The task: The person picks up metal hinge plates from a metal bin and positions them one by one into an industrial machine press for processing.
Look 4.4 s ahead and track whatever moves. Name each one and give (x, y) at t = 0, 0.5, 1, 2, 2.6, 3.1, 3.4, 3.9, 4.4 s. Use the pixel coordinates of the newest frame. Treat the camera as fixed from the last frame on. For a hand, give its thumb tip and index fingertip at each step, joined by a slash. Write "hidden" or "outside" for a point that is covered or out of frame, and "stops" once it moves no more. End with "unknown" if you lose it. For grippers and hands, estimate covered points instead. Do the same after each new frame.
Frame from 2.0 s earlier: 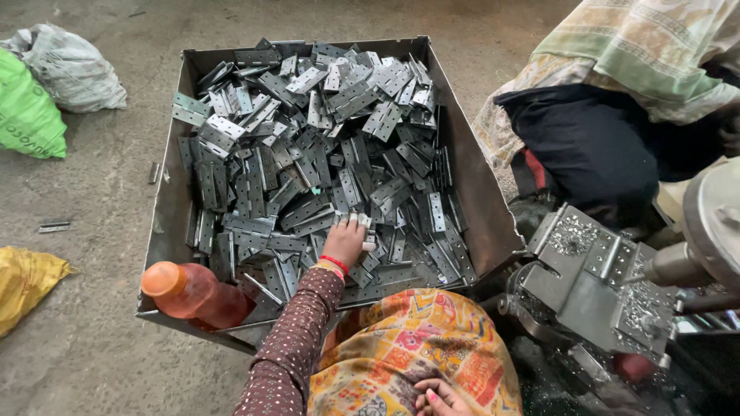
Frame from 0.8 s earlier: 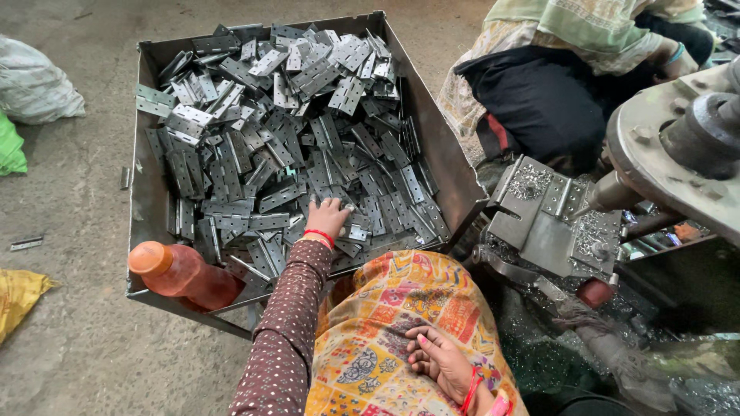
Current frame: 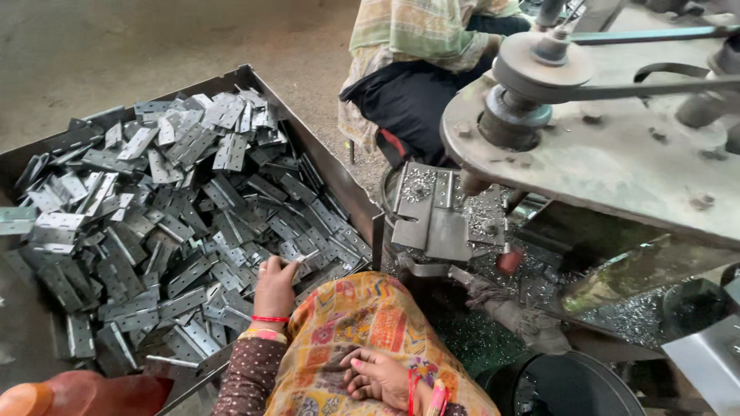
steel hinge plate: (296, 263) (440, 228) (443, 216) (440, 209) (444, 209) (444, 202) (447, 188) stops
bent metal machine lever with dark grip: (476, 287) (476, 287) (467, 277) (463, 298) (464, 304) (460, 315) (459, 311) (465, 304) (465, 312)
left hand: (289, 276)/(300, 260) (434, 256)/(432, 238) (443, 242)/(438, 236) (441, 234)/(435, 229) (441, 230)/(438, 227) (446, 231)/(439, 224) (443, 215)/(440, 215) (443, 221)/(441, 221) (445, 222)/(441, 223)
right hand: (355, 360)/(346, 365) (377, 380)/(369, 363) (460, 278)/(484, 269) (460, 318)/(483, 314) (462, 328)/(485, 322) (457, 331)/(479, 327) (458, 330)/(480, 322) (464, 329)/(488, 324) (460, 331)/(482, 329)

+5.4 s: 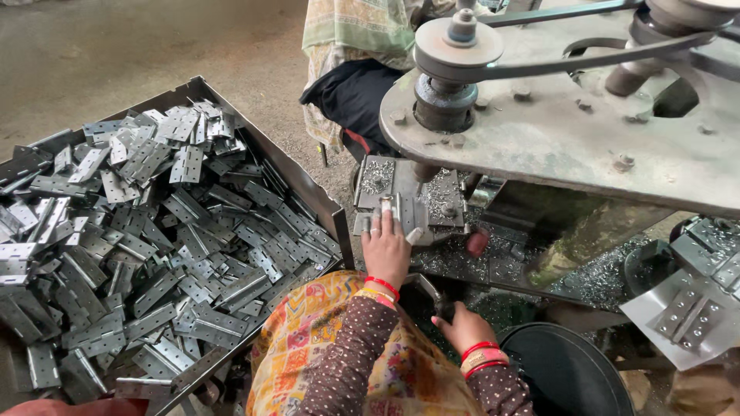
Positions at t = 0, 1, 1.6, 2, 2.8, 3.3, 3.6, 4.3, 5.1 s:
steel hinge plate: (399, 213) (413, 206) (411, 197) (410, 189) hidden hidden hidden hidden hidden
steel hinge plate: (216, 327) (216, 327) (216, 327) (216, 327) (216, 327) (208, 318) (234, 301) (407, 219) (405, 200)
left hand: (411, 236)/(398, 217) (413, 233)/(409, 229) (412, 229)/(406, 224) (409, 223)/(405, 221) (377, 264)/(371, 252) (221, 313)/(192, 309) (236, 304)/(226, 296) (387, 247)/(368, 225) (411, 227)/(405, 222)
right hand: (434, 319)/(456, 313) (440, 327)/(462, 318) (438, 326)/(460, 317) (432, 329)/(451, 323) (444, 328)/(466, 322) (453, 324)/(476, 318) (447, 325)/(473, 312) (439, 327)/(463, 319) (435, 325)/(456, 314)

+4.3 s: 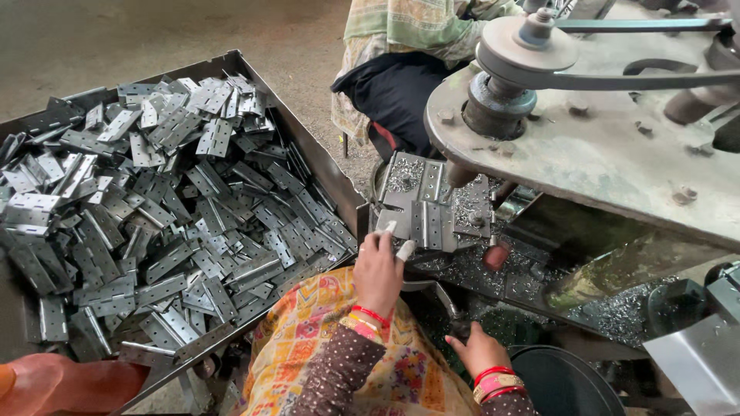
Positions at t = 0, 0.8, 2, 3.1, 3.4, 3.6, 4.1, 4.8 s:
steel hinge plate: (431, 225) (429, 206) (439, 199) (437, 184) (434, 191) (431, 226) (435, 224) (434, 209)
left hand: (407, 252)/(391, 227) (432, 233)/(426, 228) (437, 225)/(431, 224) (436, 217)/(433, 219) (434, 222)/(430, 224) (431, 260)/(430, 253) (444, 244)/(444, 231) (434, 235)/(428, 219)

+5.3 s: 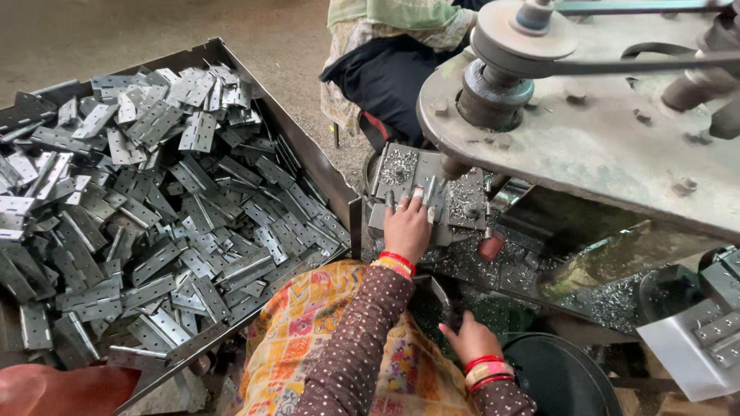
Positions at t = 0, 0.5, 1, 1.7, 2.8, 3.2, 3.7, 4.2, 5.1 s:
steel hinge plate: (430, 196) (428, 194) (428, 190) (431, 189) (425, 180) hidden hidden hidden hidden
steel hinge plate: (247, 270) (247, 270) (247, 270) (247, 270) (247, 270) (247, 270) (247, 275) (252, 263) (429, 220)
left hand: (426, 221)/(422, 211) (428, 216)/(421, 212) (430, 217)/(423, 208) (430, 219)/(424, 212) (430, 220)/(426, 214) (282, 264)/(273, 248) (262, 281)/(246, 268) (263, 266)/(256, 251) (420, 265)/(412, 242)

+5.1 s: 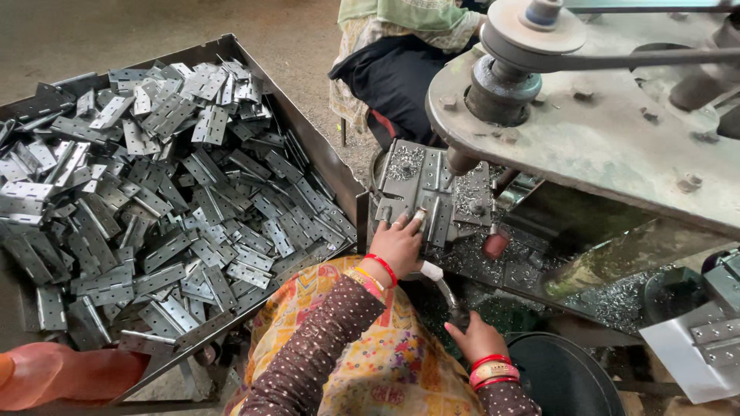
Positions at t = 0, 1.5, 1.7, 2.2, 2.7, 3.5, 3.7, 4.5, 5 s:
steel hinge plate: (432, 218) (433, 199) (435, 198) (436, 188) (435, 183) (433, 184) (435, 183) (433, 192) (437, 219)
left hand: (423, 262)/(415, 239) (435, 222)/(424, 222) (432, 221)/(424, 219) (436, 206)/(427, 211) (433, 214)/(428, 215) (429, 208)/(427, 209) (428, 215)/(426, 216) (434, 221)/(429, 222) (442, 234)/(443, 224)

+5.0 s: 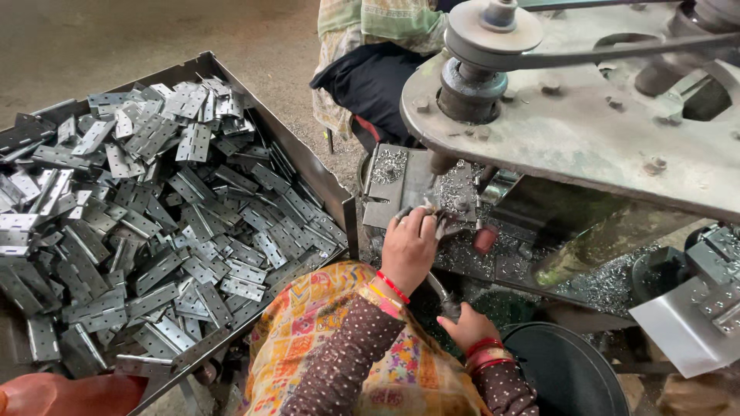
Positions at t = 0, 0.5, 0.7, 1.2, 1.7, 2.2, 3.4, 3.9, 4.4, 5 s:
steel hinge plate: (428, 218) (408, 204) (420, 209) (422, 196) (423, 189) (421, 182) hidden hidden hidden hidden
steel hinge plate: hidden hidden hidden hidden hidden hidden hidden hidden (194, 242) (246, 286)
bent metal machine lever with dark grip: (443, 295) (445, 295) (446, 296) (444, 302) (440, 303) (441, 306) (454, 292) (458, 297) (461, 302) (444, 303)
left hand: (431, 233)/(431, 223) (416, 228)/(404, 209) (426, 233)/(418, 225) (417, 225)/(413, 219) (419, 216)/(418, 214) (418, 207)/(418, 207) (304, 265)/(300, 248) (219, 234)/(186, 231) (203, 250)/(181, 238) (244, 292)/(228, 283)
right hand: (439, 319)/(458, 316) (440, 320)/(462, 311) (441, 319)/(464, 311) (441, 322)/(461, 313) (440, 325)/(460, 318) (438, 325)/(459, 320) (457, 326)/(480, 316) unknown

